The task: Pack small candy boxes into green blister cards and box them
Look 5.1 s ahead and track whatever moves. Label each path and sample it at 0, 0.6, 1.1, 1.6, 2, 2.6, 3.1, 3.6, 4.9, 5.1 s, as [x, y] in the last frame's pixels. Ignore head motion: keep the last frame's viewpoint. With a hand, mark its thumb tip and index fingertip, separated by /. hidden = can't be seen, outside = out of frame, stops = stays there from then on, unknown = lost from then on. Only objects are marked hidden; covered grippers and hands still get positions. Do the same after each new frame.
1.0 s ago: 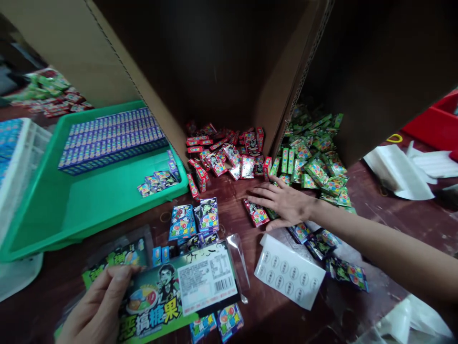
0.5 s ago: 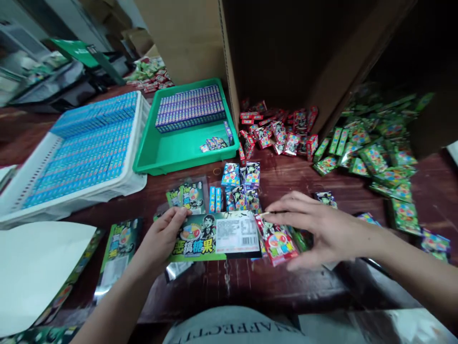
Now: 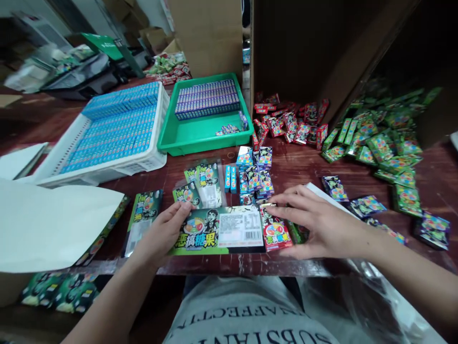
green blister card in clear sleeve: [217, 230] [218, 259] [216, 259] [222, 255] [232, 240] [251, 261] [242, 258] [243, 248] [288, 234] [288, 234]
red candy box: [275, 230] [259, 264] [257, 264] hidden hidden hidden hidden hidden hidden hidden
green candy box: [297, 230] [270, 258] [275, 275] [266, 261] [270, 221] hidden hidden hidden hidden hidden
left hand: [196, 204]/[195, 211] [197, 241]/[196, 245] [197, 239]/[194, 243] [198, 233]/[196, 237] [196, 229]/[198, 232] [220, 244]/[223, 237] [228, 224]/[231, 219] [240, 213]/[239, 214] [337, 209]/[345, 178] [351, 191]/[336, 194]
right hand: [283, 257]/[266, 214] [279, 278]/[267, 247] [283, 299]/[268, 267] [270, 291]/[259, 248] [272, 248]/[268, 227] [264, 234]/[264, 201] [255, 231]/[251, 216] [259, 222]/[261, 228] [361, 215]/[357, 209] [389, 208]/[375, 208]

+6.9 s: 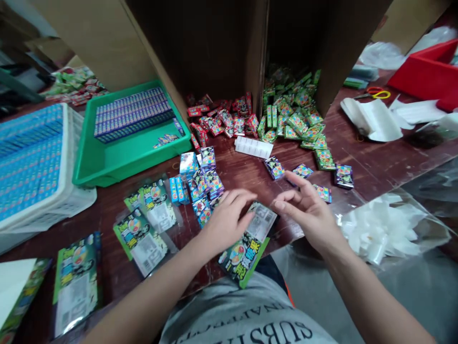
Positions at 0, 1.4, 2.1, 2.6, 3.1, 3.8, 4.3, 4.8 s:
green blister card in clear sleeve: [248, 244] [169, 251] [116, 318] [66, 306] [64, 300] [51, 300] stops
green blister card in clear sleeve: [142, 242] [142, 242] [142, 242] [142, 242] [136, 259] [125, 301] [124, 328] [136, 272]
left hand: [255, 215]/[262, 203] [125, 269]/[136, 226] outside outside [107, 269]/[99, 259] [124, 279]/[118, 265] [139, 300]/[146, 278] [141, 275]/[156, 247]
right hand: [279, 203]/[285, 175] [246, 213]/[245, 199] [115, 281]/[133, 253] [113, 265]/[105, 242] [128, 245]/[125, 228] [135, 267]/[139, 251] [142, 295]/[137, 261] [158, 253]/[159, 231]

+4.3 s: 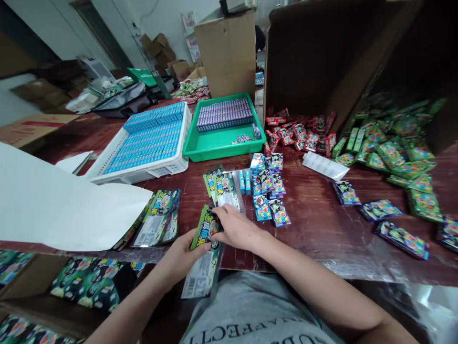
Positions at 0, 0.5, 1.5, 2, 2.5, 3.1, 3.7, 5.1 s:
green blister card in clear sleeve: [203, 254] [220, 218] [216, 211] [225, 227] [231, 230] [224, 242] [240, 241] [251, 239]
blue candy box: [262, 208] hidden hidden [262, 206] [261, 208] [271, 234] [271, 241] hidden
purple candy box: [279, 212] [279, 212] [279, 212] [279, 212] [278, 212] [289, 244] [285, 246] hidden
left hand: [214, 241]/[215, 231] [222, 224]/[231, 211] [219, 201]/[220, 197] [216, 219]/[215, 213] [229, 247]/[257, 241] [234, 262]/[239, 223] [255, 262]/[261, 225] [295, 170]/[300, 159]
right hand: [212, 240]/[213, 215] [234, 215]/[238, 200] [226, 200]/[229, 199] [263, 223]/[261, 200] [268, 233]/[260, 208] [275, 247]/[267, 222] [283, 274]/[276, 222] [359, 207]/[375, 190]

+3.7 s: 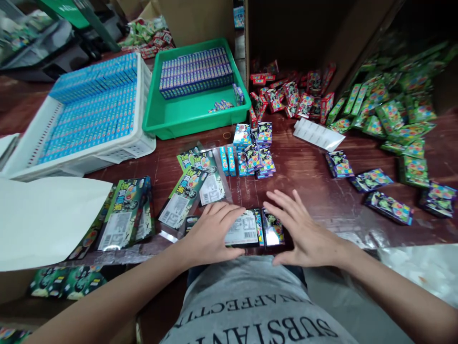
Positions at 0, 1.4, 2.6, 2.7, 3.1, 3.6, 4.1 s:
green blister card in clear sleeve: [225, 229] [238, 223] [238, 223] [238, 223] [238, 223] [236, 218] [236, 220]
red candy box: hidden hidden [310, 195] [310, 198] [304, 206] [300, 208] [297, 215]
green candy box: [414, 171] [414, 171] [408, 167] [405, 167] [331, 205] [322, 211] [313, 216]
purple candy box: [372, 180] [369, 177] [351, 200] stops
left hand: [242, 252]/[247, 212] [284, 145]/[290, 130] [314, 205]/[322, 173] [309, 204]/[324, 177] [303, 218]/[318, 176] [265, 233]/[270, 187] [256, 239]/[258, 201]
right hand: [272, 261]/[263, 209] [349, 181]/[367, 162] [404, 176]/[427, 142] [405, 176]/[422, 142] [344, 198]/[352, 210] [334, 233]/[322, 191] [301, 236]/[287, 201]

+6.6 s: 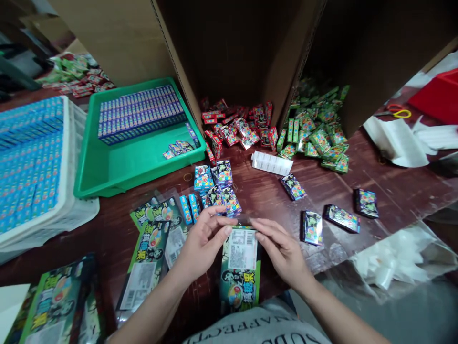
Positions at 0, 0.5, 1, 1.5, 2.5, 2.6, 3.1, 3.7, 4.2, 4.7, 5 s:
green blister card in clear sleeve: [240, 269] [247, 265] [264, 251] [267, 245] [266, 262] [266, 264] [269, 269] [268, 261] [262, 273] [170, 260] [146, 327]
white sticker sheet: [272, 163] [272, 163] [267, 161] [261, 178] [276, 197] stops
left hand: [231, 227]/[231, 216] [246, 224]/[245, 227] [266, 224]/[264, 225] [270, 221]/[271, 221] [269, 234]/[269, 227] [270, 235]/[270, 228] [277, 236]/[281, 231] [265, 232]/[275, 218] [262, 242]/[269, 234] [135, 279]/[126, 241] outside/[102, 340]
right hand: [259, 238]/[253, 220] [261, 226]/[260, 228] [273, 161]/[268, 154] [271, 172]/[271, 175] [287, 238]/[269, 211] [288, 247]/[267, 214] [287, 233]/[271, 199] [292, 220]/[279, 191] [276, 237]/[279, 199] [269, 245]/[271, 246] [212, 274]/[223, 230]

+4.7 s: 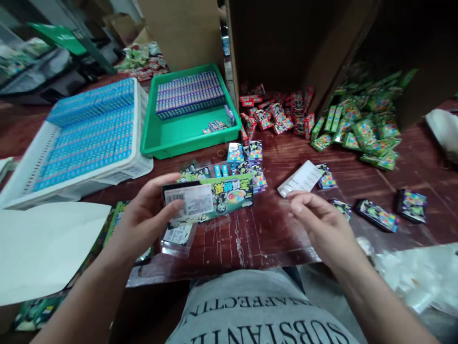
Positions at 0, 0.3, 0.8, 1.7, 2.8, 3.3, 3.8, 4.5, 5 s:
green blister card in clear sleeve: [209, 199] [195, 232] [221, 281] [232, 285] [176, 271] [100, 251] [105, 248] stops
green blister card in clear sleeve: [179, 229] [179, 229] [179, 229] [179, 229] [179, 229] [172, 225] [170, 237] [204, 253] [213, 269]
left hand: [186, 201]/[181, 177] [168, 253]/[158, 240] [212, 259]/[209, 233] [224, 237]/[225, 239] [167, 235]/[171, 228] [144, 226]/[128, 214] [174, 221]/[179, 213] [201, 237]/[204, 226] [201, 234]/[201, 221]
right hand: [293, 203]/[294, 206] [242, 213]/[252, 186] [233, 238]/[241, 201] [243, 233]/[253, 184] [184, 228]/[186, 223] [147, 194]/[148, 193] [178, 213]/[177, 197] [211, 242]/[214, 220] [224, 230]/[218, 216]

